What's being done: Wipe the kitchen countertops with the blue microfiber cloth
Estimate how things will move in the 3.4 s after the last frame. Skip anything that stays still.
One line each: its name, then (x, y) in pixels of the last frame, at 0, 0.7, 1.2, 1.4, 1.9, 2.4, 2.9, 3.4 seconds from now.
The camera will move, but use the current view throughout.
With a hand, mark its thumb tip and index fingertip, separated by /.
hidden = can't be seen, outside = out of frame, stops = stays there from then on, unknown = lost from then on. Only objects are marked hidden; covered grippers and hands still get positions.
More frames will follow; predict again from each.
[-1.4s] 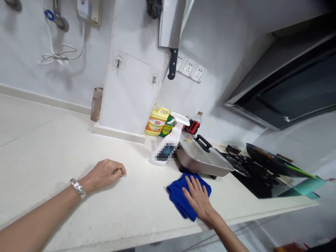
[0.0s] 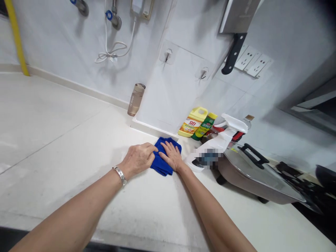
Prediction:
blue microfiber cloth: (165, 155) (153, 193) (166, 214) (168, 220) (163, 211) (78, 189) outside hidden
left hand: (150, 153)/(156, 152) (135, 157)/(139, 154) unknown
right hand: (159, 154)/(161, 144) (147, 193)/(152, 170) (157, 222)/(155, 189) (160, 227)/(154, 194) (152, 223)/(150, 191) (55, 192)/(76, 165) outside/(4, 158) unknown

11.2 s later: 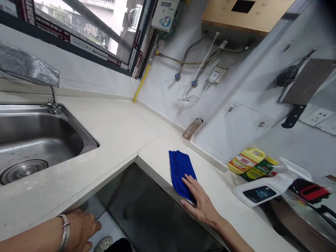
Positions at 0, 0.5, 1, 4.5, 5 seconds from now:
blue microfiber cloth: (182, 174) (184, 171) (181, 166) (189, 171) (186, 159)
right hand: (184, 199)/(182, 180) (197, 180)/(190, 171) (186, 165)/(184, 164) (185, 166)/(186, 162) (184, 156)/(185, 154)

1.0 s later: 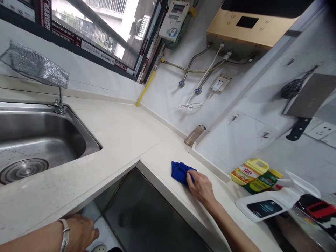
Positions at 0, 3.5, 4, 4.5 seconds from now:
blue microfiber cloth: (183, 173) (191, 179) (188, 166) (189, 164)
right hand: (188, 173)/(186, 171) (187, 174)/(188, 169) (186, 162)/(187, 160) (186, 160)/(187, 159)

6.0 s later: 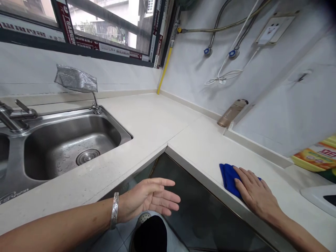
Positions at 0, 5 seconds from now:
blue microfiber cloth: (237, 181) (196, 139)
right hand: (236, 182)/(234, 168) (193, 138)/(195, 132)

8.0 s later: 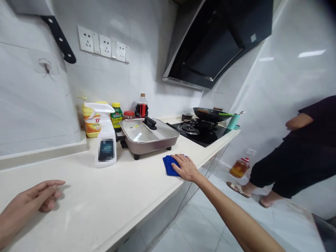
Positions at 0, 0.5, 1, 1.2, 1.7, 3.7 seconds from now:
blue microfiber cloth: (174, 165) (186, 154) (180, 159) (169, 164) (161, 158) (85, 209)
right hand: (172, 164)/(171, 156) (184, 151)/(186, 148) (175, 157)/(179, 153) (163, 163)/(168, 156) (154, 155)/(162, 155) (66, 221)/(77, 194)

